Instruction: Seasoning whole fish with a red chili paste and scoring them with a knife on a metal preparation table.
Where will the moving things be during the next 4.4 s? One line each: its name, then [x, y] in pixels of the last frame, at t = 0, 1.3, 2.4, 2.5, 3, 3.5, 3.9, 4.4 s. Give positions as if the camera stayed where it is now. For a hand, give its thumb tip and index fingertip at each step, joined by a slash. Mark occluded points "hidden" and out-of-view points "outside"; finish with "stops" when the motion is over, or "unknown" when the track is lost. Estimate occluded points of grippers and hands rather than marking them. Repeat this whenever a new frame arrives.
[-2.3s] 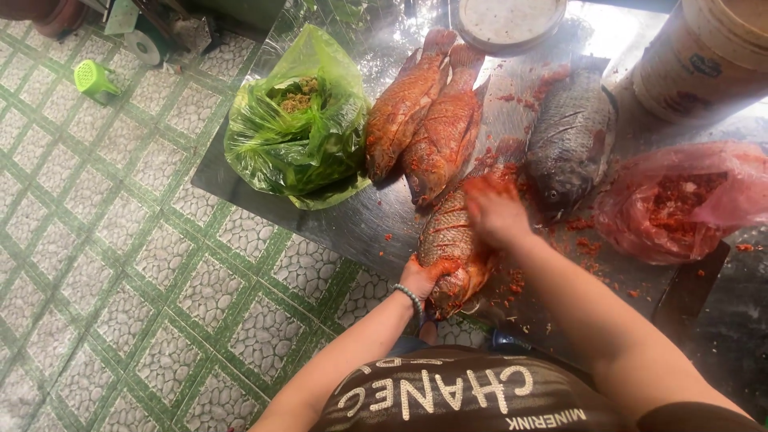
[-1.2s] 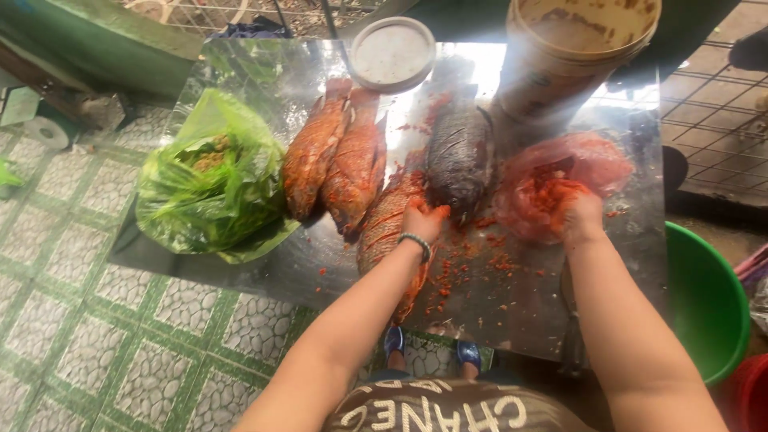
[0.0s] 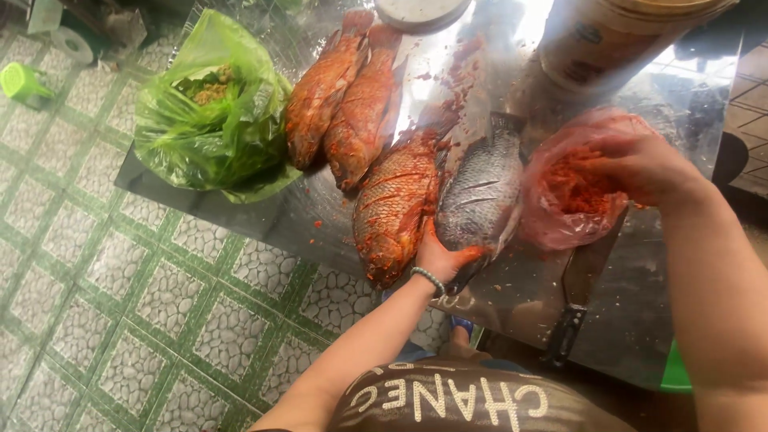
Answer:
large dark gray whole fish: [480, 198] [481, 195] [483, 195] [482, 195] [472, 197] [468, 201] [473, 201] [462, 219]
left hand: [480, 251]/[443, 214] [471, 259]/[451, 213] [465, 266]/[427, 207] [463, 267]/[424, 207] [456, 252]/[416, 206] [443, 252]/[448, 207] [445, 250]/[448, 217] [434, 269]/[455, 234]
right hand: [582, 167]/[573, 160] [440, 241]/[429, 220] [450, 236]/[441, 212] [459, 231]/[447, 208] [470, 240]/[484, 207] [500, 205]/[504, 188] [462, 270]/[463, 228] [496, 203]/[482, 184]

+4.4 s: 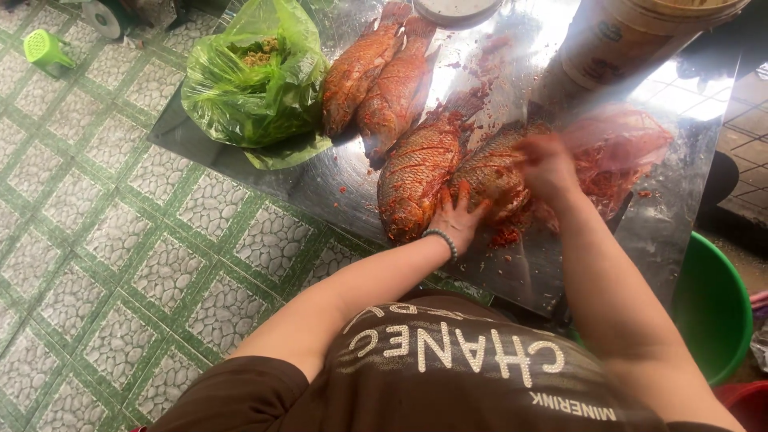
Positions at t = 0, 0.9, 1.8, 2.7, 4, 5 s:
large dark gray whole fish: [494, 175] [498, 168] [502, 159] [502, 163] [501, 172] [497, 178]
black-handled knife: [564, 300] [671, 255] [519, 184] [503, 152] [531, 160] [562, 169]
left hand: [461, 223]/[484, 192] [469, 207]/[487, 194] [470, 203]/[485, 194] [466, 205]/[486, 193] [439, 211]/[475, 188] [443, 209]/[477, 191]
right hand: [524, 168]/[513, 149] [649, 286]/[648, 274] [544, 216]/[548, 203] [539, 180]/[541, 173] [567, 195]/[566, 181] [586, 210]/[594, 202]

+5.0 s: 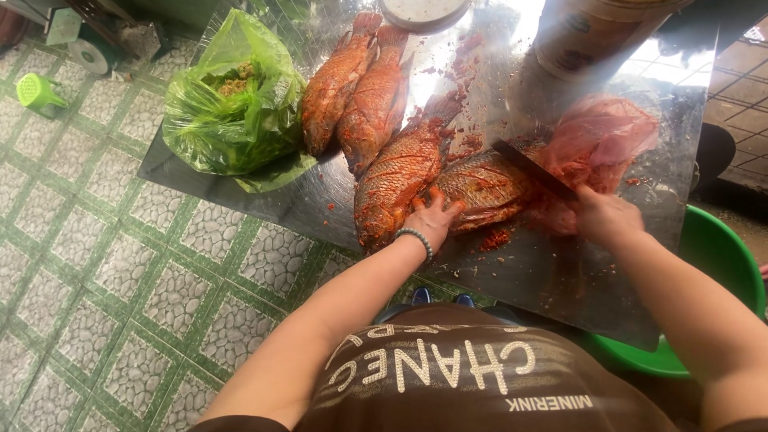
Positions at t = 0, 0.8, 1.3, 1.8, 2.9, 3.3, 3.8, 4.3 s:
black-handled knife: [542, 175] [533, 171] [600, 238] [561, 215] [499, 130] [517, 183] [500, 154] [474, 172]
left hand: [430, 225]/[462, 203] [435, 227]/[463, 206] [453, 215]/[478, 186] [466, 192]/[457, 188] [486, 243]/[457, 187] [485, 237]/[455, 192] [479, 233]/[454, 186] [473, 231]/[453, 185]
right hand: [573, 212]/[580, 202] [563, 203]/[571, 197] [602, 280]/[606, 286] [563, 255]/[564, 256] [520, 174]/[526, 163] [538, 227]/[552, 211] [527, 196]/[532, 188] [506, 217]/[512, 204]

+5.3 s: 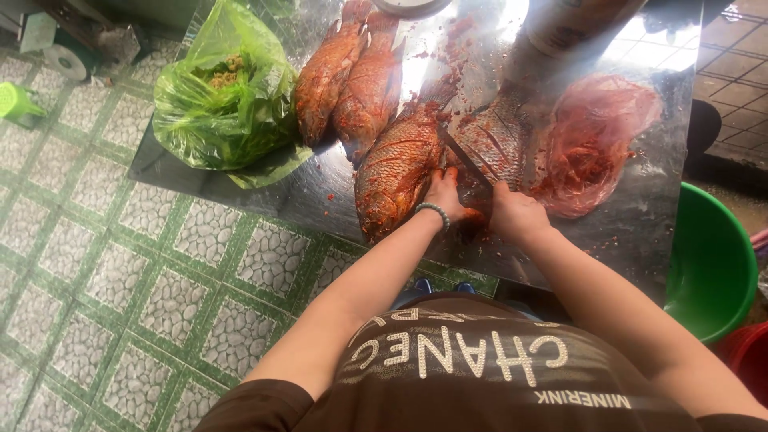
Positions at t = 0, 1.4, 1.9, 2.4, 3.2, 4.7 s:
large dark gray whole fish: [486, 156] [496, 144] [495, 145] [495, 144] [483, 154] [504, 139]
black-handled knife: [472, 164] [642, 166] [638, 182] stops
left hand: [477, 215]/[451, 168] [487, 192]/[448, 148] [485, 196]/[447, 143] [474, 205]/[448, 150] [471, 209]/[439, 160] [464, 164]/[478, 176]
right hand: [505, 212]/[509, 201] [592, 196]/[619, 174] [528, 209]/[521, 199] [470, 178]/[466, 154] [487, 127]/[482, 110] [488, 171]/[479, 150]

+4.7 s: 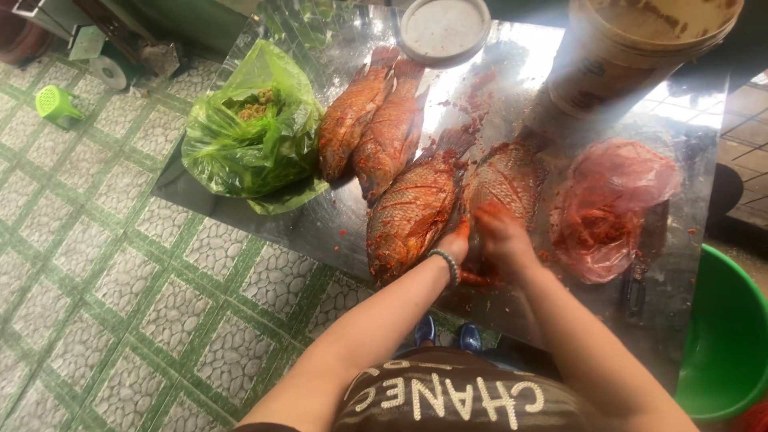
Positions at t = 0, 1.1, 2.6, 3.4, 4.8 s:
large chili-coated whole fish: [414, 210] [414, 210] [414, 210] [412, 221] [401, 228]
large dark gray whole fish: [504, 198] [492, 190] [471, 236] stops
left hand: [464, 220]/[478, 230] [472, 237]/[440, 232] [486, 276]/[473, 224] [411, 267]/[371, 240] [396, 240]/[392, 222]
right hand: [485, 233]/[477, 212] [594, 9]/outside [481, 201]/[475, 195] [398, 256]/[386, 231] unknown

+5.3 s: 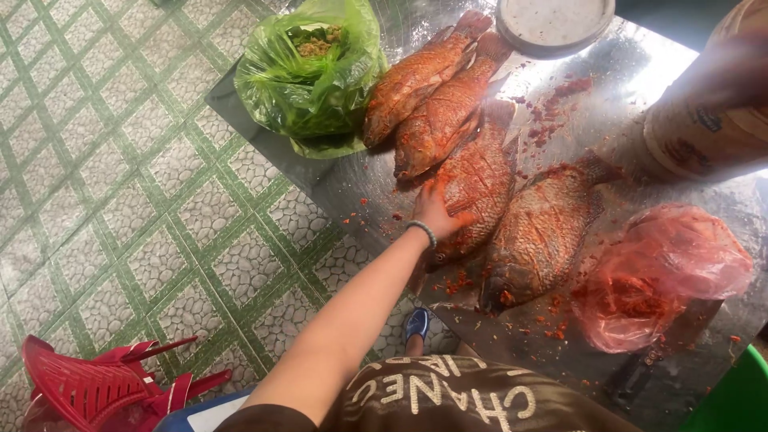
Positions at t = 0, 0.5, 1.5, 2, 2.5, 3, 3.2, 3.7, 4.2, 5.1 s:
large chili-coated whole fish: [472, 186] [477, 190] [477, 190] [477, 190] [477, 190] [479, 180] [476, 190] [469, 200] [470, 206] [491, 198]
large dark gray whole fish: [540, 230] [540, 230] [543, 216] [577, 234] stops
left hand: [466, 207]/[442, 173] [468, 226]/[458, 195] [530, 221]/[528, 184] [526, 257]/[510, 230] [473, 230]/[454, 191] [448, 212]/[443, 189] [445, 210]/[444, 189] [448, 171]/[458, 178] [445, 177]/[456, 188] [511, 192]/[508, 170]

